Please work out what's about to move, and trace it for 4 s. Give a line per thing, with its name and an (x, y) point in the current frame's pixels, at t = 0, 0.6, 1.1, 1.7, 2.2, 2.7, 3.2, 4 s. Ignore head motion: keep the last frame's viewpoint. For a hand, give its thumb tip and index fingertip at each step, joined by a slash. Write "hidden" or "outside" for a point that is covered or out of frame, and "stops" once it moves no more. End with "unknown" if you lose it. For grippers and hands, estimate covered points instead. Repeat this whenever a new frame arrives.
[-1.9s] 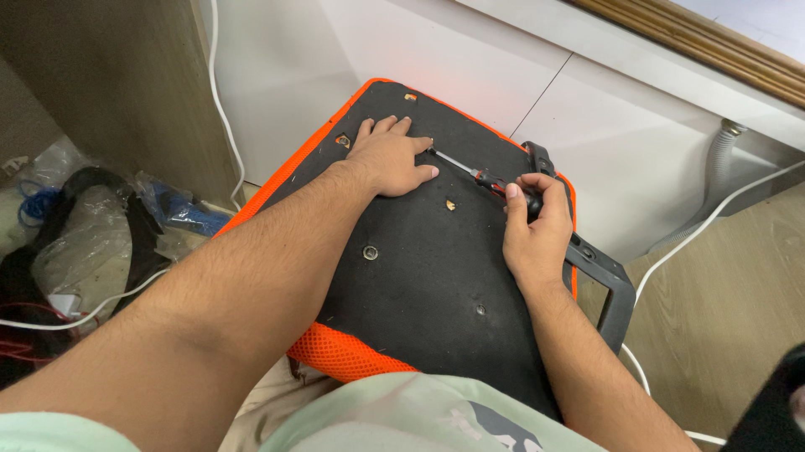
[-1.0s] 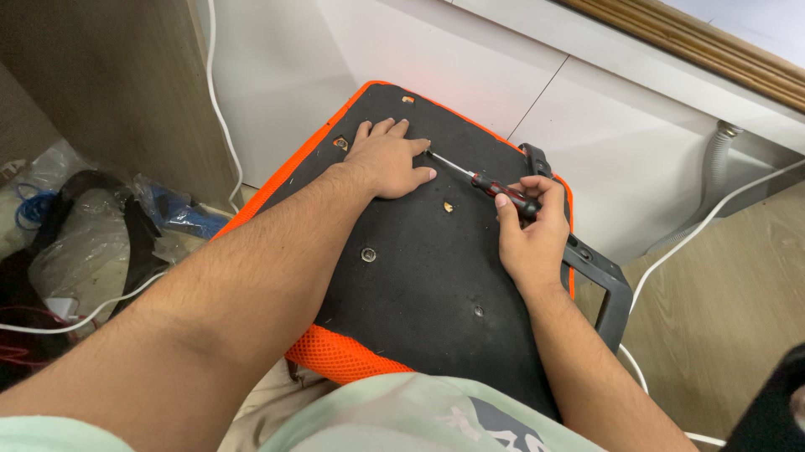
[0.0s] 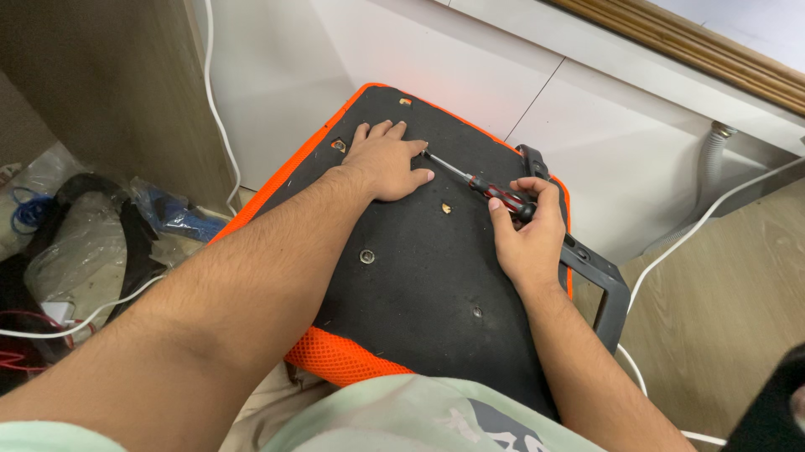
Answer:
red and black screwdriver: (481, 186) (481, 188) (482, 190) (482, 185) (481, 187) (480, 188) (472, 192) (470, 171)
right hand: (495, 199)/(518, 183) (495, 202)/(511, 190) (510, 192)/(515, 195) (503, 200)/(508, 192) (504, 197)/(505, 190) (504, 190)/(513, 196) (477, 214)/(494, 197) (478, 177)/(497, 202)

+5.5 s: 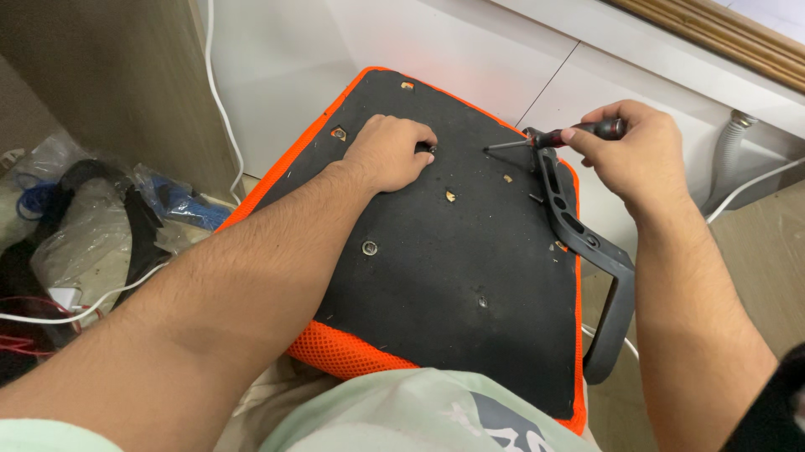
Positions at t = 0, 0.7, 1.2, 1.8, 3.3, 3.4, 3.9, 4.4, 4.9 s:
red and black screwdriver: (553, 138) (562, 135) (553, 145) (548, 149) (562, 143) (573, 148) (523, 181) (522, 183) (495, 185)
right hand: (570, 137)/(587, 129) (593, 115)/(612, 80) (568, 129)/(597, 99) (561, 131)/(577, 121) (546, 156)/(562, 143) (558, 151)/(578, 139) (506, 179)/(521, 167) (508, 180)/(521, 169) (479, 202)/(487, 180)

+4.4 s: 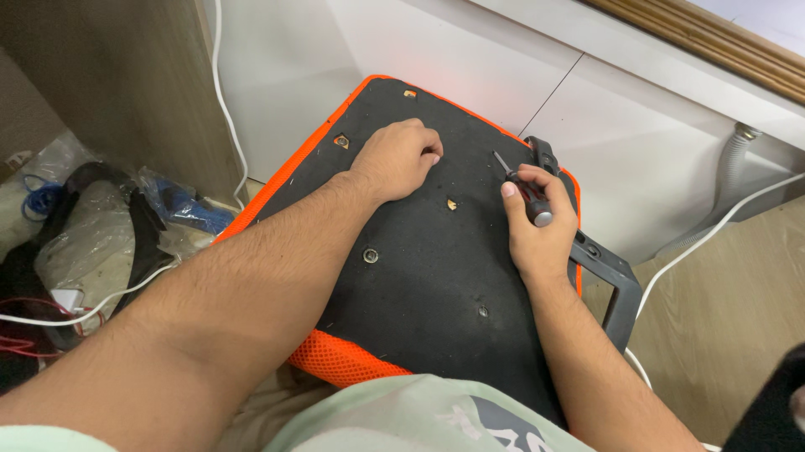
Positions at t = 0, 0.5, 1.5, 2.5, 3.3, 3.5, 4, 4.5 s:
red and black screwdriver: (522, 188) (495, 190) (492, 184) (480, 196) stops
left hand: (434, 156)/(434, 158) (432, 165)/(436, 161) (433, 166)/(434, 163) (426, 149)/(421, 147) (423, 148)/(425, 142) (422, 148)/(430, 131) (428, 151)/(439, 140) (430, 151)/(428, 150)
right hand: (509, 186)/(521, 174) (480, 207)/(487, 186) (495, 202)/(502, 184) (491, 204)/(496, 197) (494, 204)/(500, 197) stops

